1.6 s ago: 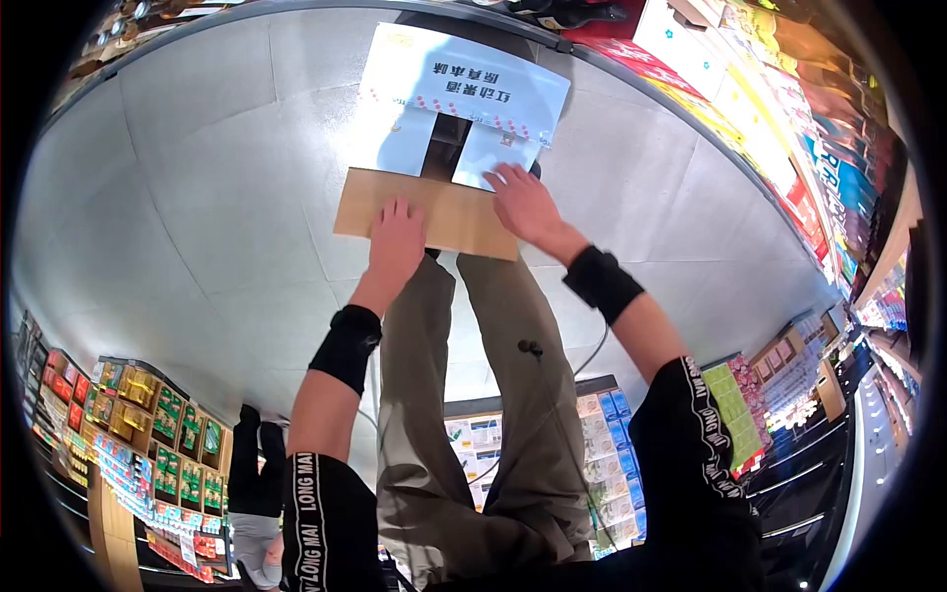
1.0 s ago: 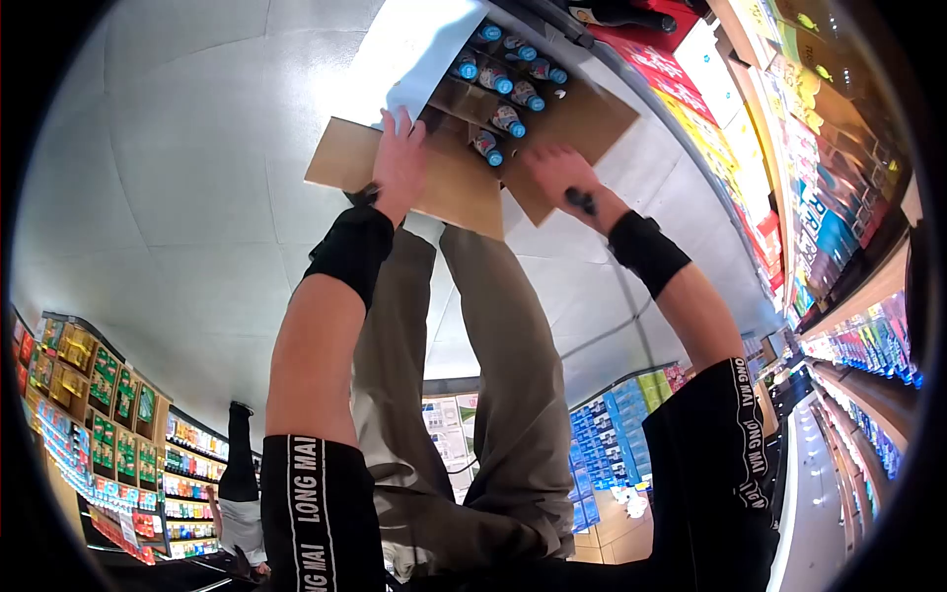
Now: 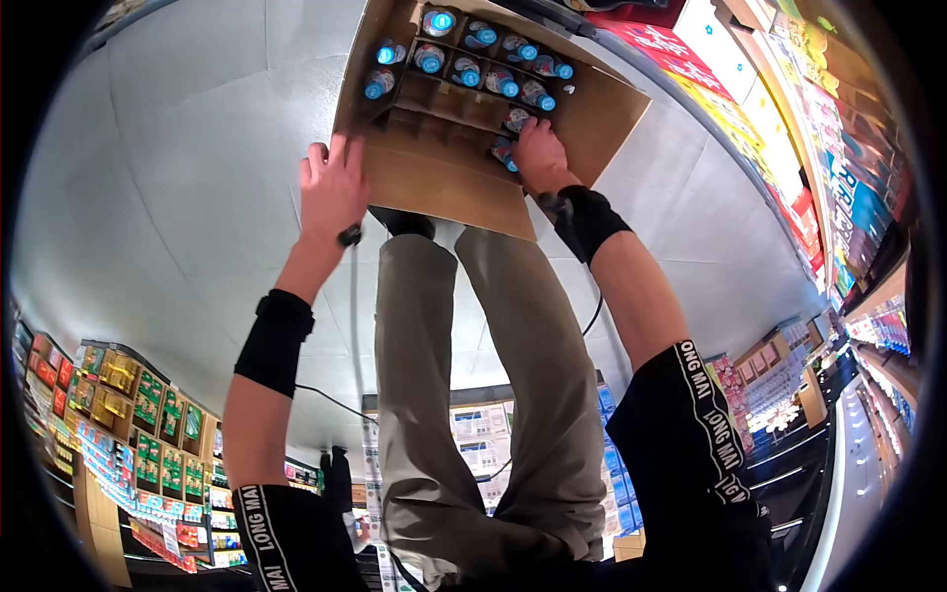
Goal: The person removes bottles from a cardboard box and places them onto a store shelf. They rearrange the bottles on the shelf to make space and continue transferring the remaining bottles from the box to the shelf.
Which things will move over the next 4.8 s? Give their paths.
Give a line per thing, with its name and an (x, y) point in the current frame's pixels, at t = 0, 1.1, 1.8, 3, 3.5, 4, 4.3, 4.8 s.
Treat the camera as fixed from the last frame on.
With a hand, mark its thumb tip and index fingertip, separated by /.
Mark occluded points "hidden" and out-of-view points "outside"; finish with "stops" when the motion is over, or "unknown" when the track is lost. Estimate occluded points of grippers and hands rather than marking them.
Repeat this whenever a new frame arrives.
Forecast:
cardboard box: (473, 115) (509, 125) stops
blue-capped pale drink bottle: (519, 121) (421, 292) (386, 371) hidden hidden hidden hidden hidden
blue-capped pale drink bottle: (505, 152) (504, 161) (527, 190) hidden hidden hidden hidden hidden
left hand: (358, 172)/(354, 138) (453, 306)/(434, 262) (380, 350)/(412, 330) unknown
right hand: (521, 137)/(531, 118) (493, 157)/(508, 156) (563, 201)/(573, 193) unknown

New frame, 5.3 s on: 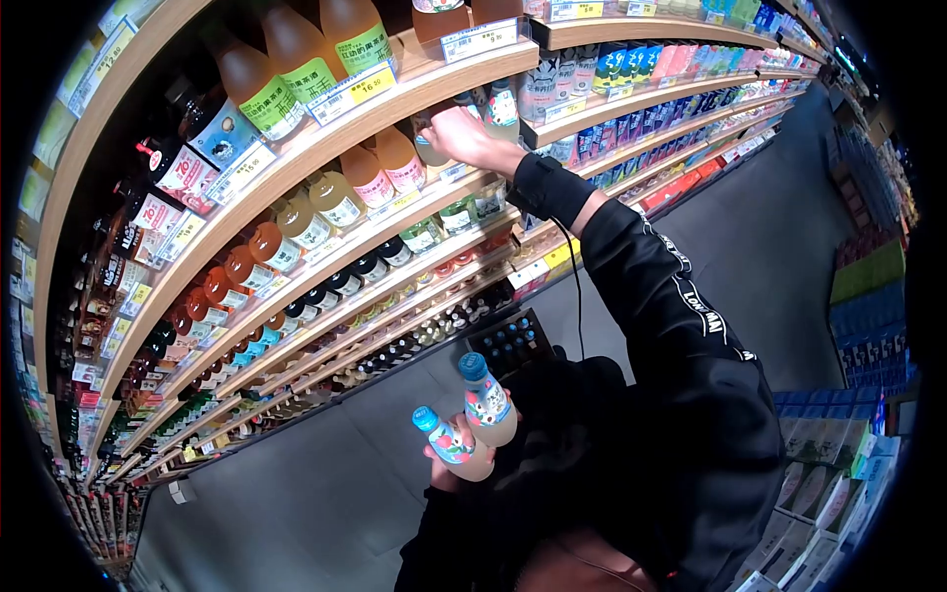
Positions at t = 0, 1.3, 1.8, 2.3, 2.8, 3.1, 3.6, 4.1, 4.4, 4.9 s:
blue-capped pale drink bottle: (453, 445) (451, 431) (453, 437) (466, 432) (474, 435) (471, 436) (468, 438) (460, 431) (457, 426) (457, 422)
blue-capped pale drink bottle: (487, 401) (484, 385) (481, 389) (492, 383) (503, 388) (497, 388) (492, 389) (484, 383) (483, 379) (483, 373)
left hand: (417, 446)/(465, 443) (421, 440)/(468, 431) (424, 443)/(468, 432) (438, 440)/(482, 425) (449, 444)/(492, 426) (446, 448)/(487, 427) (439, 448)/(482, 430) (428, 433)/(470, 426) (428, 430)/(470, 420) (426, 423)/(471, 413)
right hand: (428, 128)/(432, 116) (422, 130)/(431, 112) (413, 112)/(421, 105) unknown

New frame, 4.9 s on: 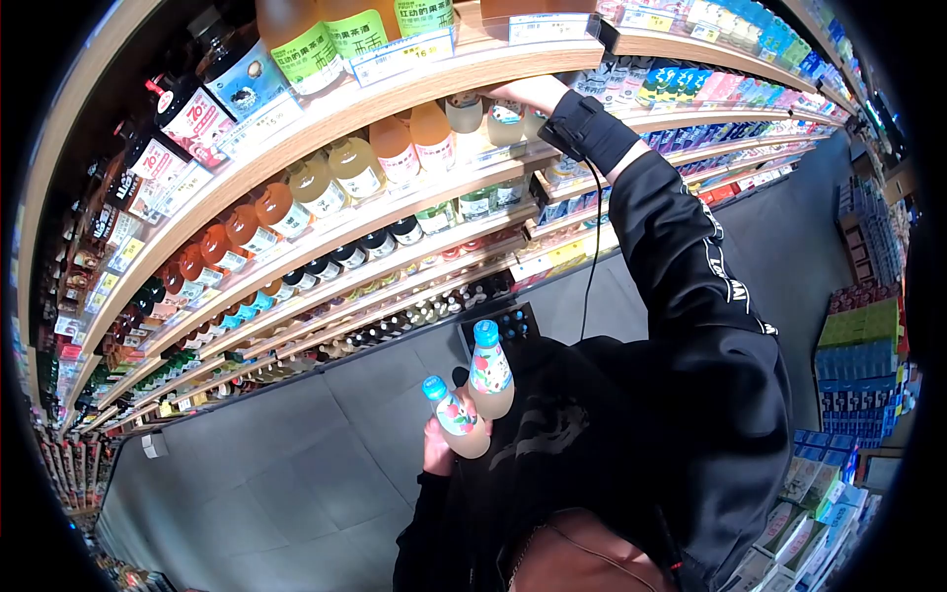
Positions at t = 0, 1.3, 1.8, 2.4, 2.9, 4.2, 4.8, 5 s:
blue-capped pale drink bottle: (457, 419) (468, 414) (469, 413) (469, 410) (470, 410) (519, 430) (538, 446) (534, 446)
blue-capped pale drink bottle: (490, 371) (501, 368) (503, 367) (501, 365) (505, 365) (551, 385) (562, 400) (559, 399)
pale bottle with floral label: (505, 121) (501, 116) (499, 116) (487, 122) (478, 124) (470, 127) (458, 113) (455, 106)
left hand: (426, 417)/(471, 411) (441, 408)/(482, 405) (440, 407)/(479, 405) (437, 409)/(481, 403) (440, 407)/(484, 403) (494, 434)/(530, 425) (515, 457)/(550, 435) (513, 456)/(547, 434)
right hand: (470, 83)/(465, 60) (502, 91)/(492, 81) (495, 93)/(484, 86) (484, 115)/(499, 99) (470, 134)/(497, 112) (456, 123)/(465, 113) (454, 111)/(457, 104) (445, 101)/(456, 95)

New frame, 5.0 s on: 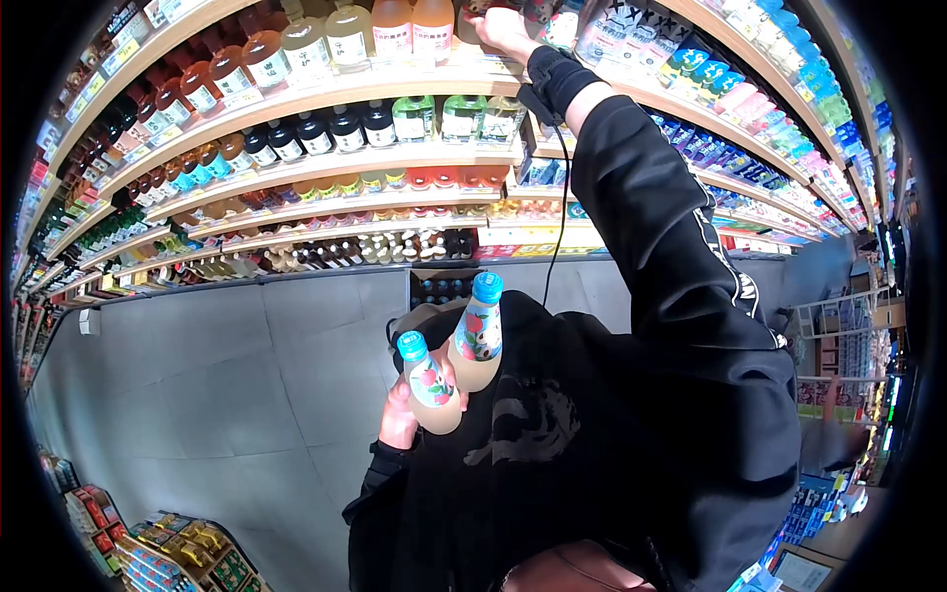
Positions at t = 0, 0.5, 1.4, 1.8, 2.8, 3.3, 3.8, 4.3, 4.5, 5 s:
blue-capped pale drink bottle: (429, 385) (413, 369) (404, 353) (401, 346) (385, 326) (380, 326) (380, 323) (384, 315) stops
blue-capped pale drink bottle: (476, 334) (456, 316) (450, 299) (449, 294) (440, 279) (438, 286) (438, 283) (444, 277) stops
pale bottle with floral label: (473, 24) (478, 12) (473, 10) (468, 14) outside stops
pale bottle with floral label: (561, 30) (561, 30) (561, 30) (561, 30) (559, 27) (551, 33) (550, 38) (544, 37) stops
left hand: (397, 386)/(451, 378) (375, 368)/(431, 364) (368, 347)/(423, 348) (364, 337)/(415, 344) (352, 303)/(407, 316) (344, 306)/(399, 324) (350, 303)/(394, 321) (352, 295)/(398, 315) (353, 290)/(398, 309) (351, 286)/(396, 311)
right hand: (465, 16)/(479, 17) (466, 18)/(474, 15) (460, 32)/(471, 6) (462, 43)/(471, 6) (544, 44)/(566, 24) (538, 32)/(572, 27) (532, 32)/(560, 27) (523, 33)/(550, 35) stops

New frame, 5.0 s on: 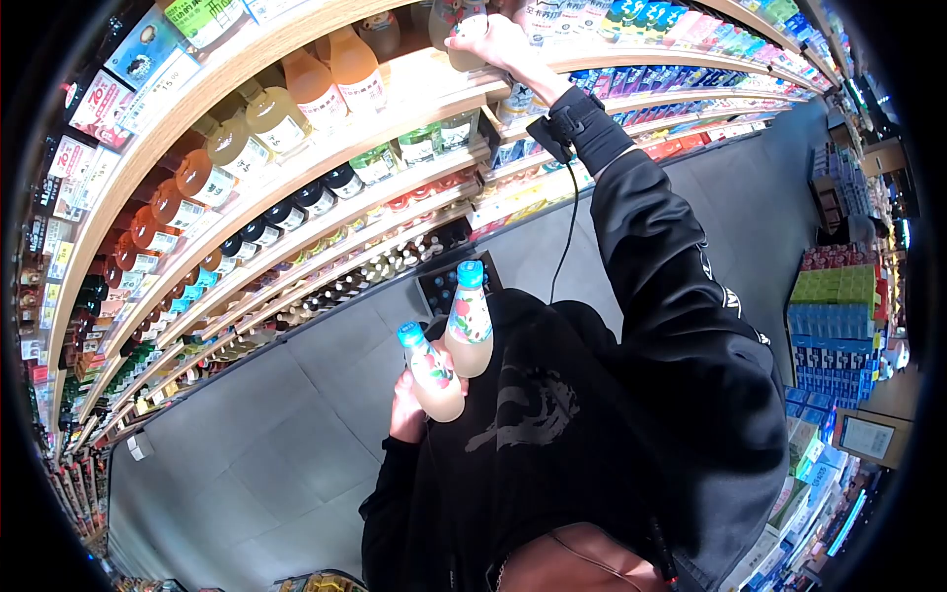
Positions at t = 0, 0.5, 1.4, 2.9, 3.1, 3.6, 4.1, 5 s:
blue-capped pale drink bottle: (432, 373) (430, 369) (398, 340) (328, 314) (343, 317) (362, 334) (366, 356) (376, 353)
blue-capped pale drink bottle: (469, 321) (465, 316) (443, 282) (359, 207) (366, 213) (389, 242) (386, 273) (401, 279)
left hand: (399, 368)/(442, 366) (394, 367)/(444, 360) (350, 334)/(412, 336) (267, 315)/(331, 293) (287, 325)/(357, 288) (301, 335)/(373, 316) (316, 353)/(372, 336) (329, 349)/(389, 340)
right hand: (447, 40)/(469, 31) (455, 48)/(486, 24) (461, 53)/(487, 27) (460, 49)/(487, 25) (459, 48)/(490, 27) (449, 37)/(489, 32) (449, 38)/(485, 27) (435, 29)/(455, 20)

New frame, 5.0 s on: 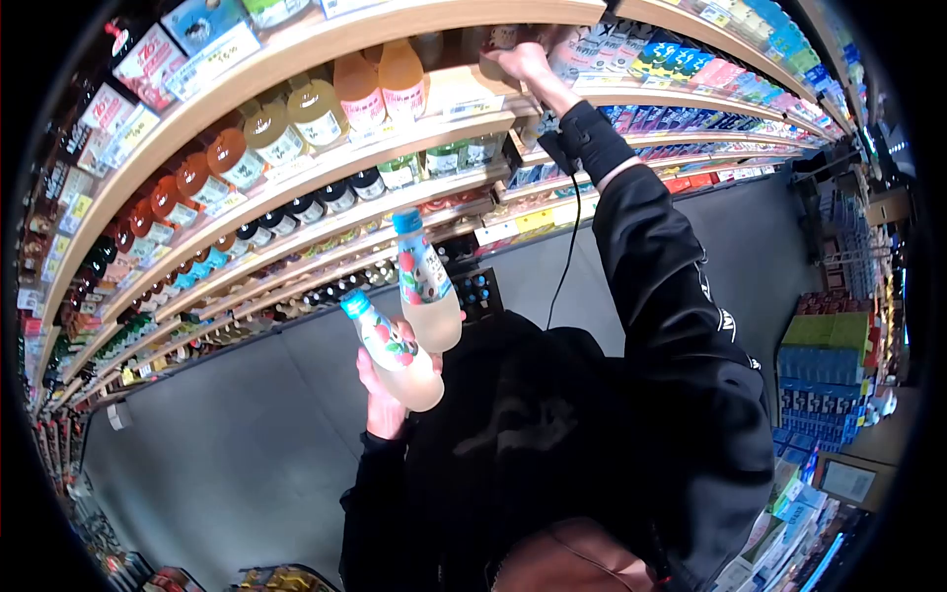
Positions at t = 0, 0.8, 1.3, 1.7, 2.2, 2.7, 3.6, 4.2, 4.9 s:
blue-capped pale drink bottle: (394, 352) (409, 376) (424, 383) (415, 345) (472, 197) (458, 212) (486, 149) (528, 83) (459, 65)
blue-capped pale drink bottle: (426, 284) (429, 303) (442, 309) (444, 266) (513, 131) (505, 65) (502, 51) (519, 38) (519, 38)
pale bottle with floral label: (500, 50) (479, 26) (473, 29) hidden hidden hidden hidden hidden hidden
left hand: (348, 343)/(407, 341) (365, 377)/(420, 357) (384, 391)/(432, 362) (369, 345)/(425, 320) (447, 165)/(486, 167) (442, 179)/(468, 180) (499, 135)/(495, 123) (551, 87)/(536, 53) (502, 98)/(470, 69)
right hand: (478, 48)/(496, 41) (455, 33)/(474, 13) (443, 24)/(461, 0) (472, 60)/(479, 46) (504, 145)/(492, 111) (502, 39)/(502, 42) (481, 52)/(501, 33) (520, 107)/(541, 62) (463, 81)/(484, 70)

